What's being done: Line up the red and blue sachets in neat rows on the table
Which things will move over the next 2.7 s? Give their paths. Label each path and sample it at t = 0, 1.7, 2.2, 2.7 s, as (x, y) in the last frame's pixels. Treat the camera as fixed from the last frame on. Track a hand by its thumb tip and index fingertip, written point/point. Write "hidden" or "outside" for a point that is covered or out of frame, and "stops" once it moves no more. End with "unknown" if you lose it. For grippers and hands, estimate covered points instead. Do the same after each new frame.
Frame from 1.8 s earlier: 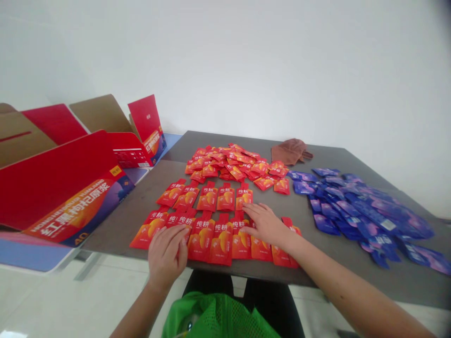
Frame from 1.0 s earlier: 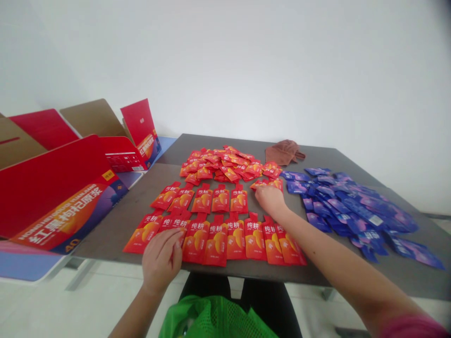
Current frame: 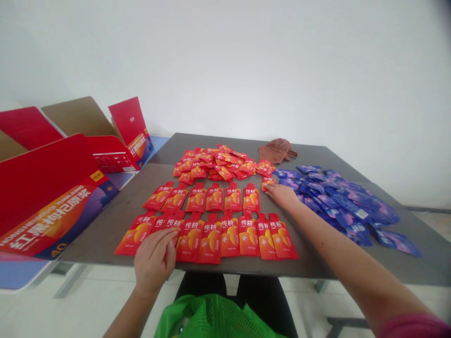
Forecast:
red sachet: (268, 185) (267, 201) stops
left hand: (171, 242)/(178, 235) (166, 241)/(173, 230) (179, 171)/(177, 175) (197, 161)/(198, 163)
right hand: (266, 193)/(264, 189) (272, 219)/(268, 213) (301, 240)/(298, 234) (301, 240)/(296, 235)

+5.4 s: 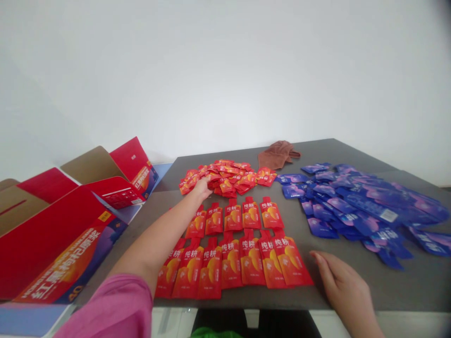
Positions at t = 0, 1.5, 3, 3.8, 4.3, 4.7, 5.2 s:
red sachet: (210, 180) (170, 203) stops
pair of red sachets: (168, 270) (168, 270) (168, 270) (163, 274) (141, 276) (162, 250) (178, 229)
left hand: (213, 173)/(216, 174) (160, 209)/(154, 211) (158, 268)/(149, 251) (173, 271)/(163, 249) (155, 268)/(148, 245) unknown
right hand: (316, 262)/(311, 257) (308, 261)/(307, 246) (280, 274)/(280, 253) stops

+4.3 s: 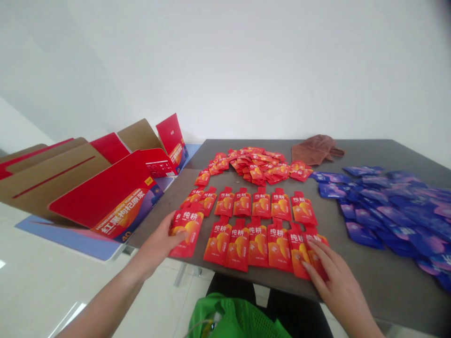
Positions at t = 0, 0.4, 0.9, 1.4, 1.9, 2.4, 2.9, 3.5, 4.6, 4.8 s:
pair of red sachets: (186, 233) (199, 217) (212, 202) stops
red sachet: (175, 233) (175, 233) (175, 233) (178, 231) (188, 206) (195, 198) stops
pair of red sachets: (228, 245) (228, 245) (228, 245) (228, 245) (228, 245) (228, 245) (228, 245) (232, 238) (236, 200) (236, 200)
right hand: (306, 264)/(306, 244) (306, 264)/(308, 244) (305, 265)/(307, 245) (306, 266)/(307, 246) (305, 266)/(306, 247) (305, 265)/(305, 246) (246, 289)/(243, 262) (242, 295)/(244, 256) (251, 281)/(255, 249) (251, 287)/(263, 246)

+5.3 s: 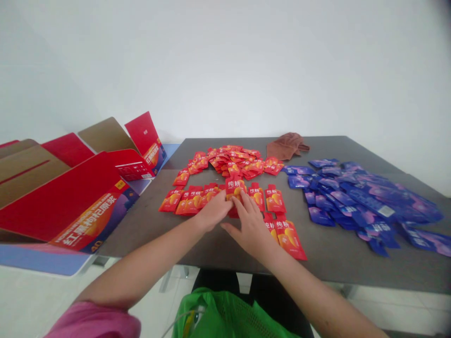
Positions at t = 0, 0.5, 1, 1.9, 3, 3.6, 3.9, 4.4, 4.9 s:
red sachet: (181, 178) (181, 178) (181, 178) (181, 178) (181, 178) (181, 178) (183, 175) (187, 172) (192, 169)
pair of red sachets: (235, 193) (232, 197) (223, 194) (222, 198) stops
pair of red sachets: (288, 239) (288, 239) (288, 239) (275, 240) (263, 197) (263, 198) (263, 201) (263, 201) (261, 196)
left hand: (236, 202)/(239, 203) (231, 194)/(231, 190) (220, 192)/(221, 183) (272, 245)/(273, 236) (255, 212)/(254, 199) (192, 192)/(190, 178) (188, 178)/(186, 170) (202, 171)/(200, 167) (183, 223)/(188, 203)
right hand: (224, 223)/(231, 199) (228, 213)/(234, 194) (229, 214)/(238, 198) (276, 255)/(276, 235) (263, 201)/(269, 192) (267, 187)/(275, 176) (242, 172)/(244, 158) (237, 173)/(238, 163) (246, 218)/(240, 201)

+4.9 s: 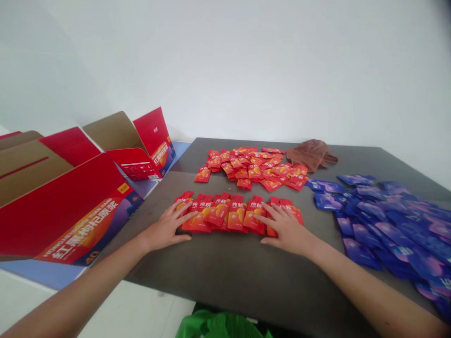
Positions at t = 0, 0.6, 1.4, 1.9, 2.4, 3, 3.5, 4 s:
pair of red sachets: (197, 216) (198, 209) stops
left hand: (189, 237)/(196, 213) (189, 226)/(195, 201) (189, 224)/(194, 198) (193, 218)/(196, 199) (221, 221)/(223, 212) (236, 225)/(241, 217) (252, 225)/(256, 214) (270, 230)/(271, 221)
right hand: (263, 240)/(256, 217) (250, 233)/(244, 206) (219, 223)/(211, 211) (226, 218)/(225, 204) (244, 226)/(239, 214) (275, 222)/(273, 209) (277, 227)/(269, 216) (283, 216)/(275, 208)

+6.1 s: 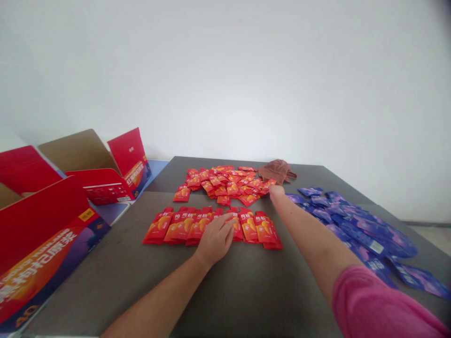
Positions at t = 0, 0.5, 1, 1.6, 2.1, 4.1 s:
red sachet: hidden (246, 210) (196, 273) (147, 273) (152, 269) hidden
red sachet: hidden (267, 225) (246, 267) (170, 278) (170, 277) (164, 282)
left hand: (232, 229)/(237, 222) (223, 214)/(225, 196) (191, 269)/(191, 253) (140, 273)/(135, 263) (145, 284)/(154, 266) (223, 169)/(222, 170)

